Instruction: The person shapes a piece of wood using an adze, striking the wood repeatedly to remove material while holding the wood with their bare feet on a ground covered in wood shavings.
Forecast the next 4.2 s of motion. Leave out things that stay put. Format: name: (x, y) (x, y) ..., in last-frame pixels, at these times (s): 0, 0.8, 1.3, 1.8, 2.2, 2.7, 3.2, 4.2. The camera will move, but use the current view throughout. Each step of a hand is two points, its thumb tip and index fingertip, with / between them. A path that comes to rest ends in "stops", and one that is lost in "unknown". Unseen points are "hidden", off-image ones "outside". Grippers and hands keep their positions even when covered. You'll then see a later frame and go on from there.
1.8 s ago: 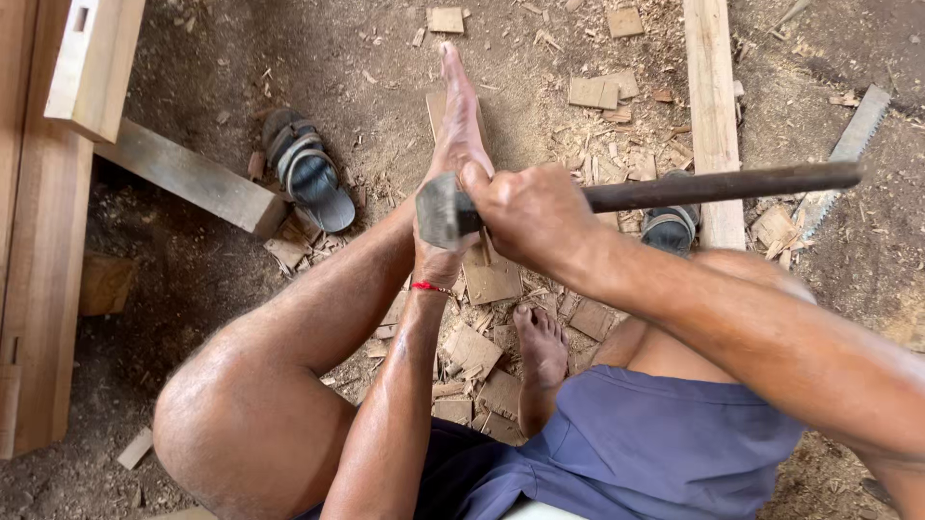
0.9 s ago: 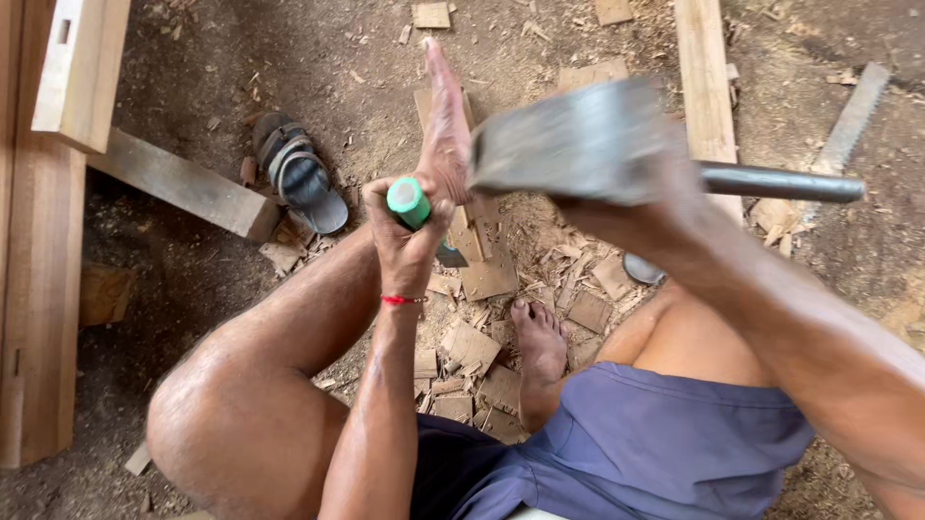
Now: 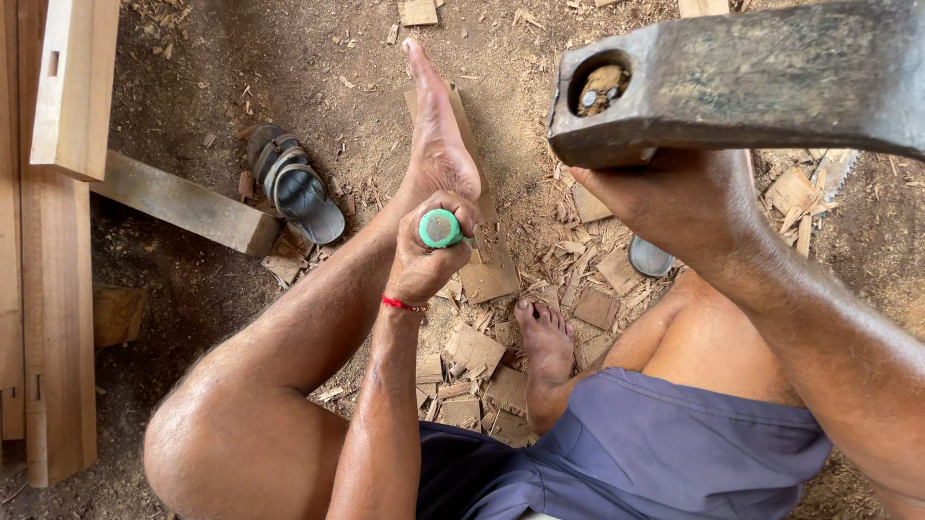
adze with metal head and dark handle: (730, 84) (538, 227) (486, 234) (518, 241) (597, 179) (518, 242) (512, 251) (809, 226)
green-handled chisel: (439, 230) (463, 215) (449, 216) (437, 217) (443, 219) (468, 223) (480, 201) (528, 108)
left hand: (463, 252)/(466, 231) (513, 231)/(506, 200) (514, 234)/(505, 205) (474, 222)/(471, 204) (467, 237)/(465, 217) (518, 235)/(508, 208) (492, 220)/(493, 207) (603, 131)/(573, 96)
right hand: (574, 164)/(592, 132) (540, 192)/(552, 184) (507, 195)/(523, 193) (512, 199)/(541, 188) (529, 167)/(557, 163) (521, 206)/(544, 206) (501, 212)/(519, 205) (615, 206)/(644, 145)

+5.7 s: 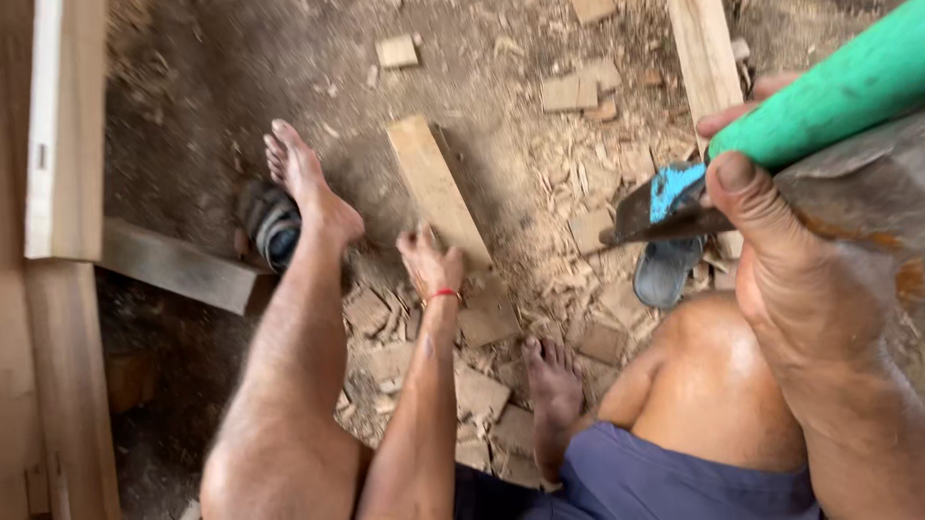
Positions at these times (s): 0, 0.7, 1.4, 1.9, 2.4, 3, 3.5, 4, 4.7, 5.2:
adze with metal head and dark handle: (860, 181) (864, 193) (840, 203) (819, 190) (832, 234) (676, 247) (635, 288) (888, 178) (900, 160) (893, 164)
green-handled chisel: (788, 123) (770, 150) (739, 141) (719, 128) (705, 147) (548, 122) (453, 192) (516, 206) (583, 222) (559, 201)
short wood piece with tenon ends: (438, 192) (435, 213) (441, 200) (434, 201) (432, 194) (418, 166) stops
left hand: (452, 253)/(418, 222) (444, 263)/(422, 230) (448, 246)/(433, 237) (461, 246)/(444, 250) (467, 233)/(427, 230) (561, 230)/(555, 79) (478, 251)/(469, 164) (538, 248)/(544, 208) (579, 261)/(595, 209) (594, 236)/(581, 192)
right hand: (718, 166)/(771, 109) (732, 172)/(759, 140) (685, 182)/(736, 117) (670, 175)/(724, 106) (649, 192)/(709, 112) (550, 224)/(575, 156) (510, 297)/(514, 233) (661, 208)/(704, 173) (793, 180)/(843, 168) (759, 185)/(819, 174)

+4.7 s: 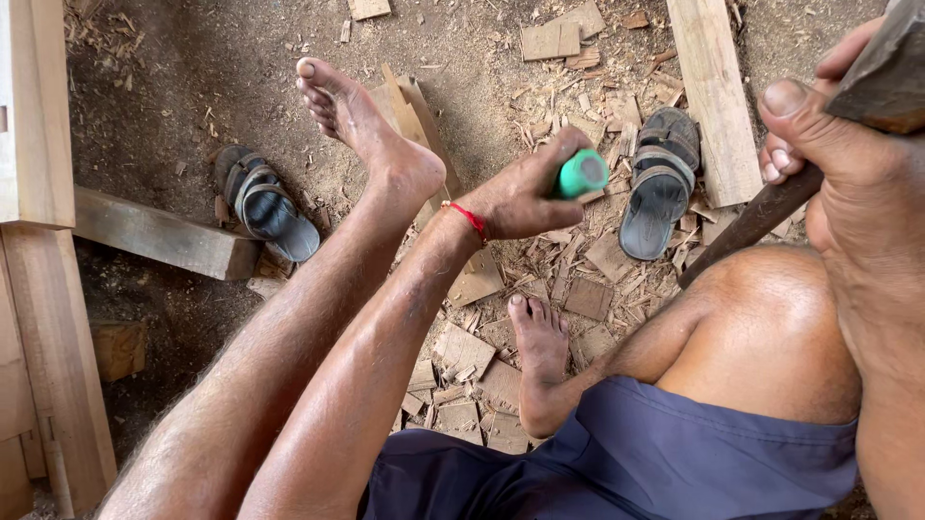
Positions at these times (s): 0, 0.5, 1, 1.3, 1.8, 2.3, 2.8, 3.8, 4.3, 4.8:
adze with metal head and dark handle: (885, 79) (876, 78) (878, 85) (874, 86) (865, 88) (674, 173) (545, 202) (502, 214) (515, 200) (465, 222)
green-handled chisel: (580, 175) (555, 151) (568, 178) (567, 179) (566, 182) (519, 199) (467, 215) (455, 206) (457, 199) (439, 221)
left hand: (575, 214)/(592, 162) (589, 184)/(576, 143) (574, 213)/(582, 179) (567, 212)/(581, 182) (560, 214)/(580, 187) (518, 235)/(535, 213) (491, 247)/(513, 210) (491, 219)/(505, 204) (480, 234)/(500, 212) (474, 237)/(493, 223)
right hand: (781, 108)/(830, 95) (747, 112)/(804, 96) (736, 115)/(788, 84) (729, 125)/(782, 91) (712, 126)/(764, 92) (572, 182)/(595, 140) (532, 198)/(530, 158) (505, 197)/(500, 168) (498, 199)/(521, 176) (490, 192)/(502, 188)

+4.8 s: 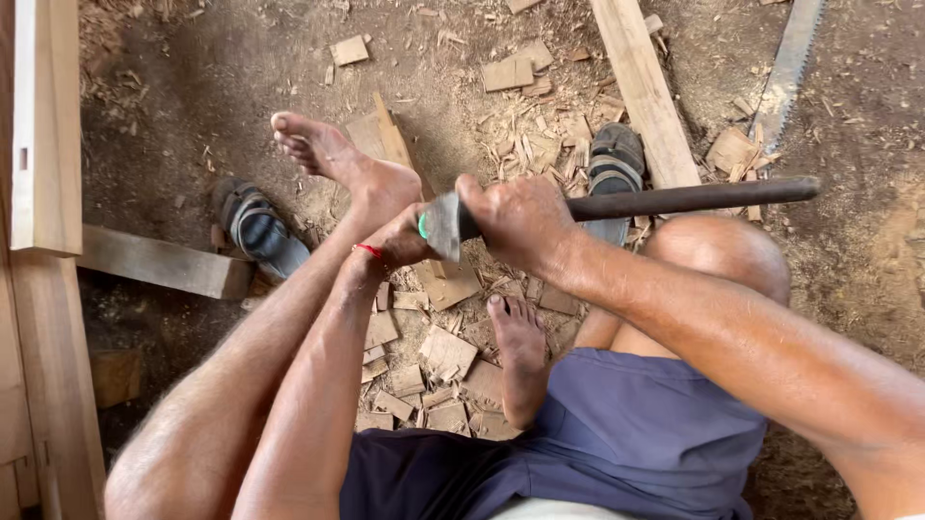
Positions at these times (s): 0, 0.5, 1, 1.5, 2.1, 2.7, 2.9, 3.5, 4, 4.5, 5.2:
adze with metal head and dark handle: (447, 225) (622, 109) (648, 80) (594, 133) (514, 205) (533, 165) (618, 98) (632, 97) (613, 109) (558, 162) (429, 260)
green-handled chisel: (423, 225) (466, 181) (468, 222) (453, 220) (443, 222) (412, 191) (411, 213) (384, 277) (392, 275) (399, 268) (390, 253)
left hand: (455, 238)/(471, 226) (487, 213)/(481, 174) (476, 253)/(491, 226) (462, 256)/(470, 232) (464, 247)/(483, 222) (448, 195)/(428, 165) (433, 236)/(409, 206) (423, 274)/(407, 266) (429, 273)/(413, 265) (434, 270)/(421, 258) (461, 240)/(450, 231)
right hand: (467, 198)/(478, 195) (521, 155)/(527, 119) (526, 145)/(547, 134) (503, 192)/(507, 153) (489, 221)/(472, 197) (480, 205)/(480, 175) (492, 180)/(515, 142) (499, 181)/(525, 154) (492, 195)/(511, 172) (477, 219)/(474, 190) (462, 234)/(444, 224)

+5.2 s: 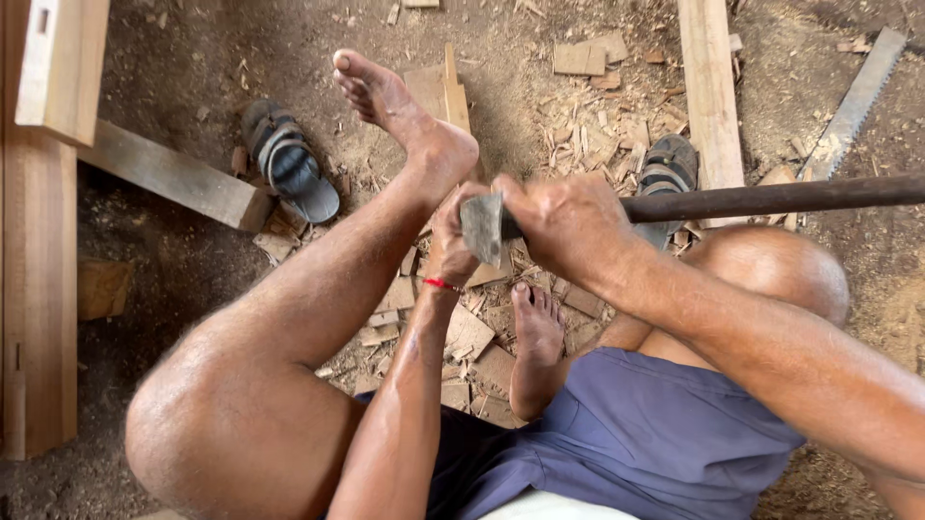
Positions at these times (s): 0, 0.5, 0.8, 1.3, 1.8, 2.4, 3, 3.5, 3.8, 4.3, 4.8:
adze with metal head and dark handle: (484, 225) (608, 175) (628, 189) (613, 200) (606, 206) (501, 208) (552, 209) (580, 203) (581, 207) (574, 211) (561, 215)
green-handled chisel: (438, 211) (433, 199) (442, 204) (447, 207) (444, 207) (453, 198) (436, 202) (439, 225) (438, 232) stops
left hand: (508, 214)/(498, 202) (465, 209)/(452, 192) (474, 216)/(467, 203) (478, 225)/(472, 205) (477, 226)/(468, 204) (499, 202)/(487, 185) (469, 208)/(459, 197) (470, 238)/(460, 216) (471, 243)/(461, 225) stops
right hand: (523, 206)/(510, 191) (550, 195)/(551, 188) (548, 194)/(548, 184) (545, 195)/(547, 183) (551, 200)/(552, 185) (512, 207)/(511, 188) (523, 216)/(517, 190) (525, 213)/(523, 186) (539, 210)/(535, 190) (543, 204)/(535, 191) (523, 227)/(516, 207)

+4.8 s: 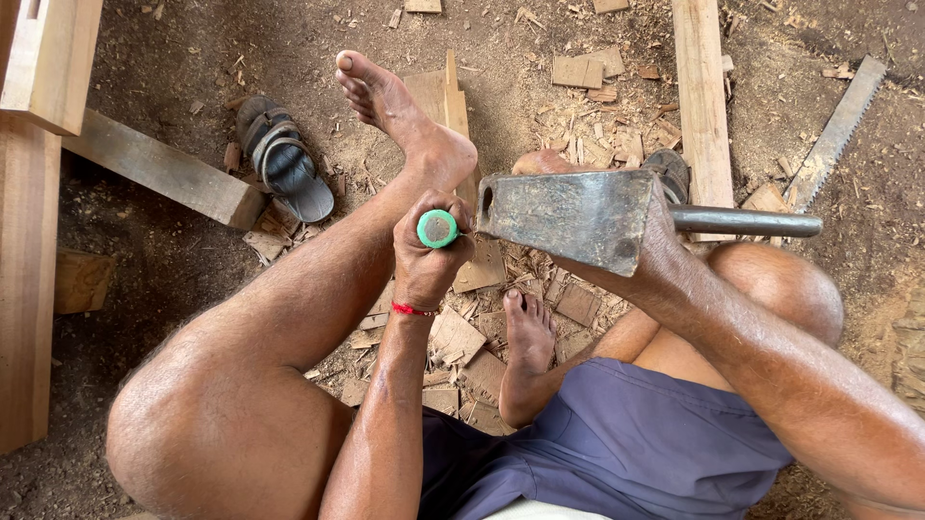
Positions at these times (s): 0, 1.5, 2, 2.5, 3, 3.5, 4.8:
adze with metal head and dark handle: (567, 217) (584, 227) (481, 238) (498, 228) (576, 204) (506, 215) (508, 241)
green-handled chisel: (437, 230) (437, 224) (436, 219) (453, 215) (440, 196) (463, 203) (456, 220)
left hand: (470, 241)/(463, 224) (469, 238)/(463, 219) (493, 225)/(478, 205) (488, 216)/(480, 205) (467, 202)/(461, 191) (509, 213)/(497, 193) (500, 225)/(487, 206)
right hand: (528, 227)/(522, 207) (525, 218)/(527, 194) (482, 220)/(485, 194) (505, 213)/(511, 203) (534, 220)/(532, 195) (519, 209)/(520, 196) (505, 222)/(507, 186)

